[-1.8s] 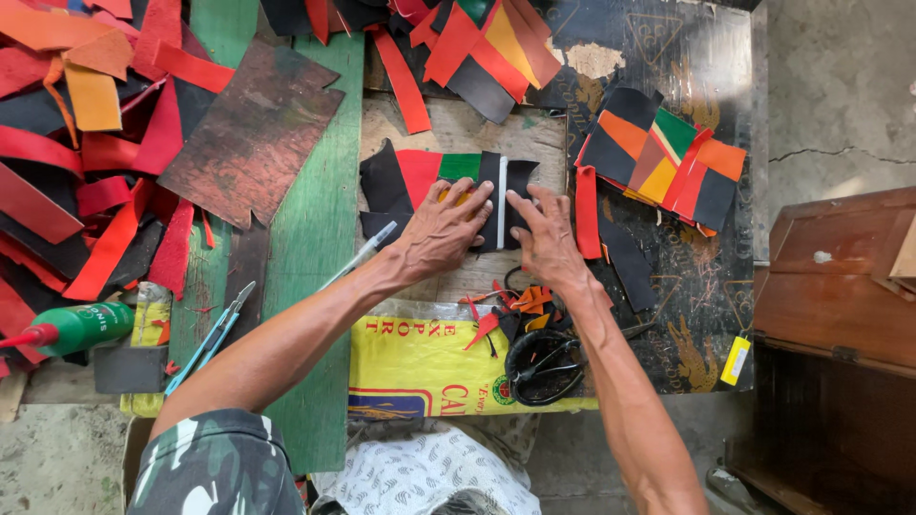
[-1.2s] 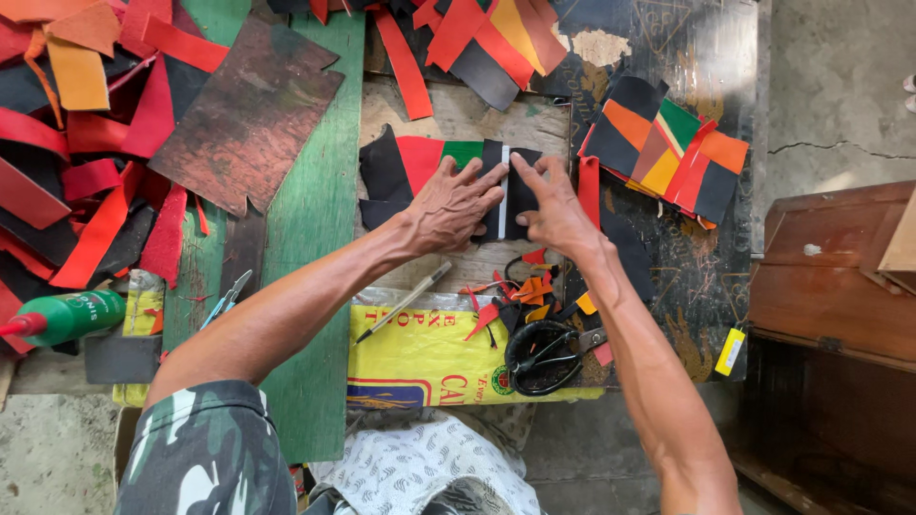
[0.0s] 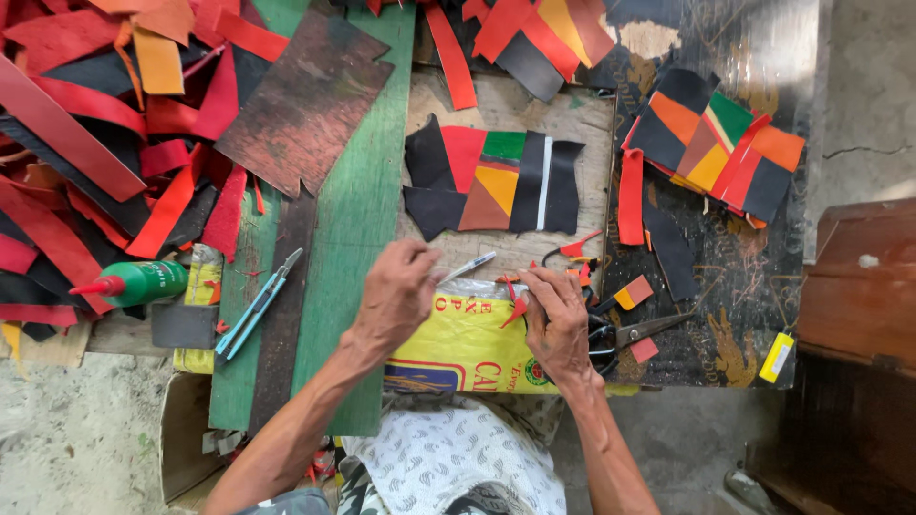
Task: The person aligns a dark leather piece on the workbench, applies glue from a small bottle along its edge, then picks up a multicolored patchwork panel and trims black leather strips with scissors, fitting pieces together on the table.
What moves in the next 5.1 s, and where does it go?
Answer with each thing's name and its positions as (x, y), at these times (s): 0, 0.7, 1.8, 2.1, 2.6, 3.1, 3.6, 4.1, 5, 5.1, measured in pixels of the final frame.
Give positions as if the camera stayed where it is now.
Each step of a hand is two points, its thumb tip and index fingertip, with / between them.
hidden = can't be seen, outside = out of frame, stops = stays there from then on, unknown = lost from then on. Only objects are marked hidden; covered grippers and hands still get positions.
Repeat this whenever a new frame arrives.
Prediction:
multicolored leather patchwork panel: (462, 179) (462, 179) (442, 169) (401, 143) (371, 151) (426, 214) (452, 241) (461, 264) stops
black-handled scissors: (618, 338) (618, 338) (584, 343) (598, 352) (628, 395) (556, 374) (523, 395) (509, 393) stops
left hand: (437, 277)/(436, 255) (420, 150)/(405, 114) (395, 156)/(389, 154) (338, 150)/(337, 117) (328, 169)/(332, 159) (438, 259)/(429, 244) (465, 286)/(461, 279) (474, 315)/(473, 321) stops
right hand: (531, 295)/(526, 273) (597, 218)/(598, 204) (542, 354)/(583, 356) (562, 379)/(598, 376) (580, 451)/(583, 415) (492, 403)/(511, 412) (491, 419)/(486, 427) (470, 401)/(477, 405) (482, 414)/(483, 418) (481, 414)/(483, 419)

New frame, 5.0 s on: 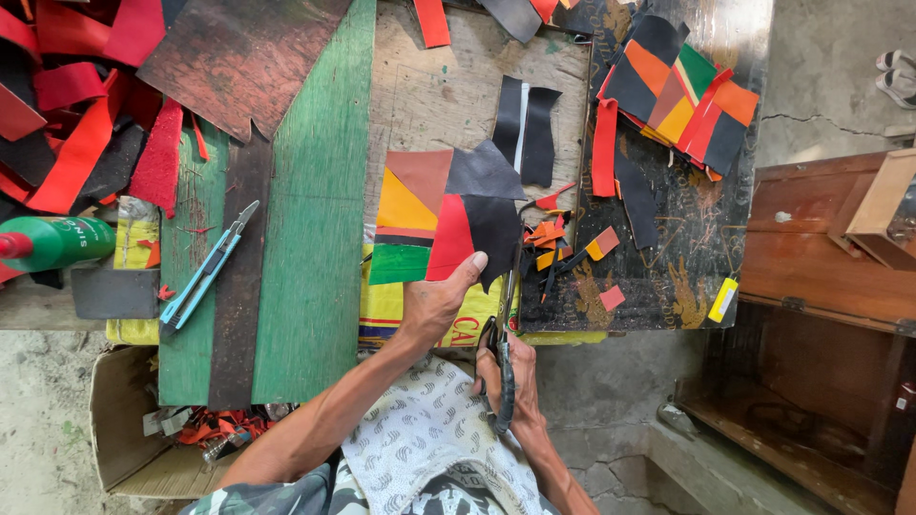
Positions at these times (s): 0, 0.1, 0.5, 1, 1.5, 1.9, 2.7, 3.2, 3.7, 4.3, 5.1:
multicolored leather patchwork panel: (447, 215) (447, 215) (452, 220) (456, 228) (454, 232) (453, 231) (458, 245) (459, 251) (457, 255) (461, 267) (466, 217)
black-handled scissors: (502, 333) (502, 333) (503, 336) (507, 333) (502, 334) (499, 337) (508, 343) (505, 339) (501, 344) (554, 317) (575, 264)
left hand: (481, 258)/(472, 264) (480, 259)/(472, 264) (486, 261)/(477, 264) (489, 273)/(477, 271) (487, 274)/(478, 270) (487, 275)/(480, 272) (474, 298)/(472, 303) (476, 302)/(471, 301) (478, 301)/(473, 310) (452, 323)/(460, 296) (404, 289)/(440, 241)
right hand: (484, 354)/(483, 357) (482, 354)/(483, 359) (480, 350)/(480, 356) (483, 345)/(483, 347) (482, 357)/(480, 361) (480, 347)/(480, 366) (476, 343)/(482, 335) (485, 340)/(482, 348) (482, 342)/(479, 350) (538, 323)/(520, 344) (529, 270)/(530, 270)

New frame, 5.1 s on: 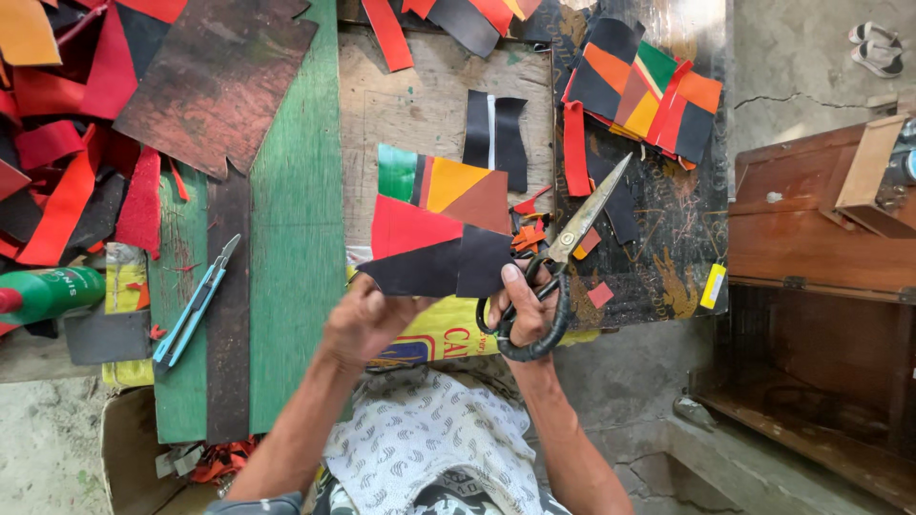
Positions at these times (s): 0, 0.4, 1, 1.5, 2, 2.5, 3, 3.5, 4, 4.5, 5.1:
multicolored leather patchwork panel: (441, 226) (422, 195) (432, 202) (432, 206) (439, 217) (451, 207) (563, 24) outside (633, 34) (652, 48) (639, 63)
black-handled scissors: (555, 260) (542, 300) (493, 315) (491, 325) (491, 330) (519, 315) (630, 242) (628, 204) (664, 216) (662, 219) (665, 234)
left hand: (383, 301)/(417, 251) (442, 238)/(428, 216) (456, 252)/(446, 231) (459, 255)/(449, 240) (465, 266)/(460, 256) (478, 250)/(466, 226) (566, 32)/outside (560, 1)/outside (651, 18)/outside (681, 27)/outside (638, 29)/(619, 21)
right hand: (510, 272)/(512, 271) (506, 330)/(497, 305) (454, 342)/(468, 328) (468, 343)/(469, 347) (469, 336)/(469, 348) (494, 321)/(486, 343) (617, 243)/(620, 269) (625, 227)/(643, 223) (648, 233)/(666, 245) (646, 238)/(661, 254) (647, 239)/(672, 251)

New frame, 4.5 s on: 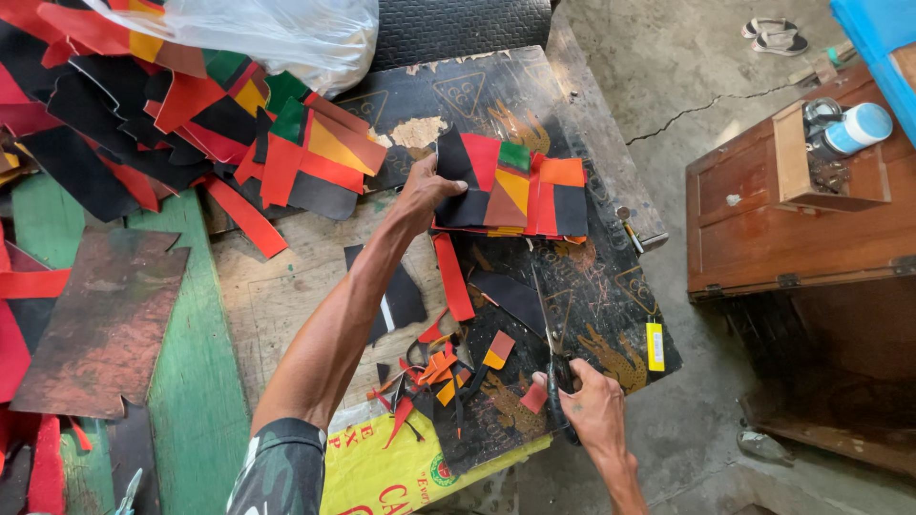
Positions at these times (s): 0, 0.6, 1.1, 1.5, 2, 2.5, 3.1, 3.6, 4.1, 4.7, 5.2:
black-handled scissors: (552, 348) (558, 366) (549, 346) (546, 351) (551, 368) (530, 401) (487, 371) (510, 350) (552, 365) (480, 440) (422, 509)
thin white leather strip: (386, 310) (386, 310) (386, 310) (386, 310) (379, 291) (387, 325) (403, 361) (426, 341) (371, 288) (356, 304) (356, 304)
wide black leather piece: (405, 298) (405, 298) (405, 298) (405, 298) (404, 283) (415, 289) (446, 328) (472, 318) (514, 320) (382, 388) (387, 397)
left hand: (476, 178)/(477, 149) (447, 185)/(426, 183) (341, 304)/(322, 292) (363, 326)/(328, 314) (371, 280)/(343, 251) (385, 286)/(371, 271) (382, 320)/(380, 297) (420, 326)/(408, 319) (371, 284)/(352, 262) (382, 430)/(392, 421) (373, 431)/(384, 427)
right hand: (539, 377)/(566, 385) (538, 380)/(575, 381) (530, 380)/(574, 380) (526, 385)/(564, 384) (527, 397)/(555, 401) (494, 426)/(511, 424) (457, 389)/(461, 389) (481, 365)/(481, 370) (517, 380)/(518, 379) (445, 458)/(454, 466) outside

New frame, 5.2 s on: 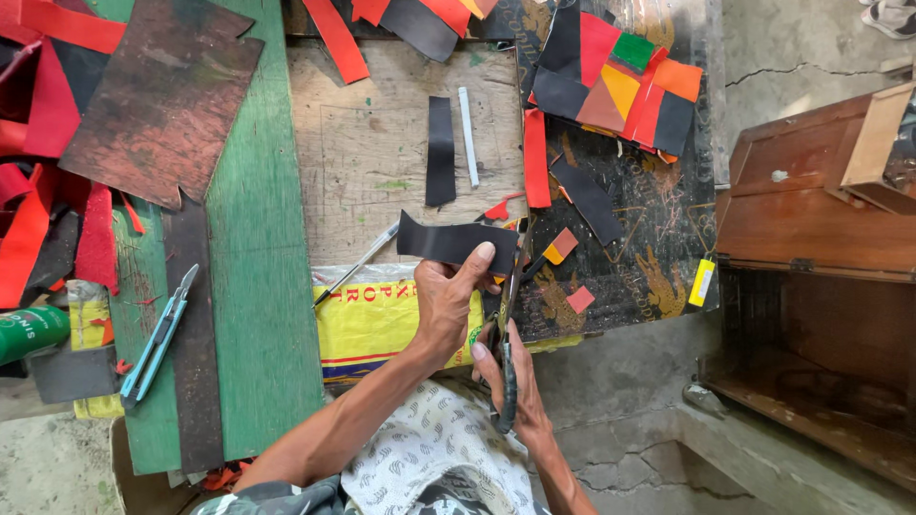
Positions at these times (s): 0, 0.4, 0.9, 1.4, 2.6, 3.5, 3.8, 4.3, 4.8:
black-handled scissors: (504, 329) (505, 330) (504, 335) (514, 344) (498, 352) (498, 371) (522, 341) (598, 230) (599, 220)
wide black leather piece: (457, 243) (460, 255) (465, 264) (476, 241) (477, 284) (488, 314) (490, 305) (513, 155) (512, 121)
left hand: (487, 248)/(491, 250) (496, 262)/(497, 265) (500, 272)/(499, 273) (481, 274)/(477, 209) (483, 269)/(489, 232) (491, 305)/(498, 259) (495, 288)/(498, 245) (518, 139)/(525, 100) (455, 122)/(432, 123)
right hand: (477, 346)/(480, 340) (479, 343)/(482, 337) (485, 351)/(480, 359) (483, 367)/(486, 358) (471, 368)/(478, 373) (478, 364)/(473, 361) (501, 342)/(495, 359) (579, 257)/(604, 242) (552, 208)/(553, 203)

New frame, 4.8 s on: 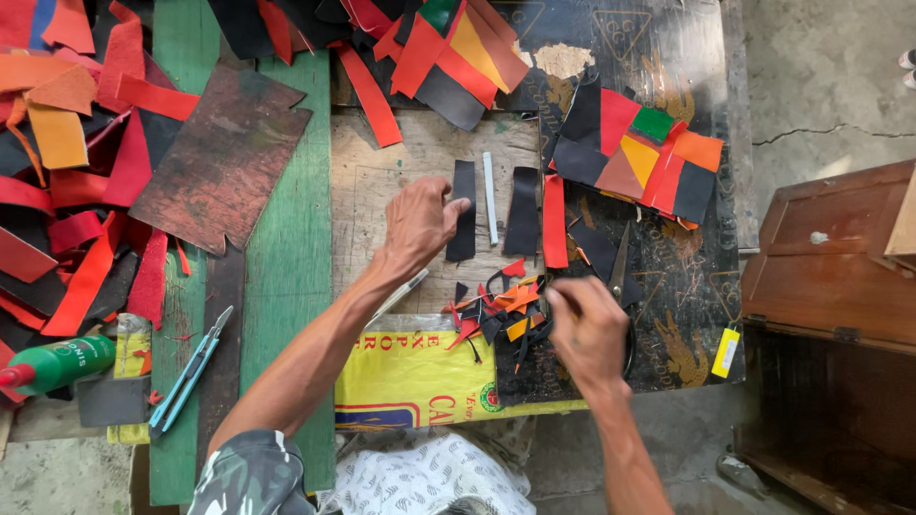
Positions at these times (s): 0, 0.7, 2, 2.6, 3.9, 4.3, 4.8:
narrow black leather strip: (462, 209) (456, 205) (443, 136) (695, 138) (702, 145) stops
thin white leather strip: (490, 197) (487, 161) (490, 162) (760, 166) (710, 151) (720, 148) (720, 148)
left hand: (464, 204)/(443, 203) (466, 193)/(444, 195) (451, 140)/(437, 138) (729, 118)/(724, 109) (699, 157)/(721, 130) (713, 141)/(729, 121) (669, 95)/(686, 80)
right hand: (555, 294)/(556, 288) (494, 187)/(499, 185) (490, 189)/(497, 187) (738, 181)/(743, 173) (703, 153)/(707, 151) (745, 151)/(747, 144) (597, 202)/(612, 184)

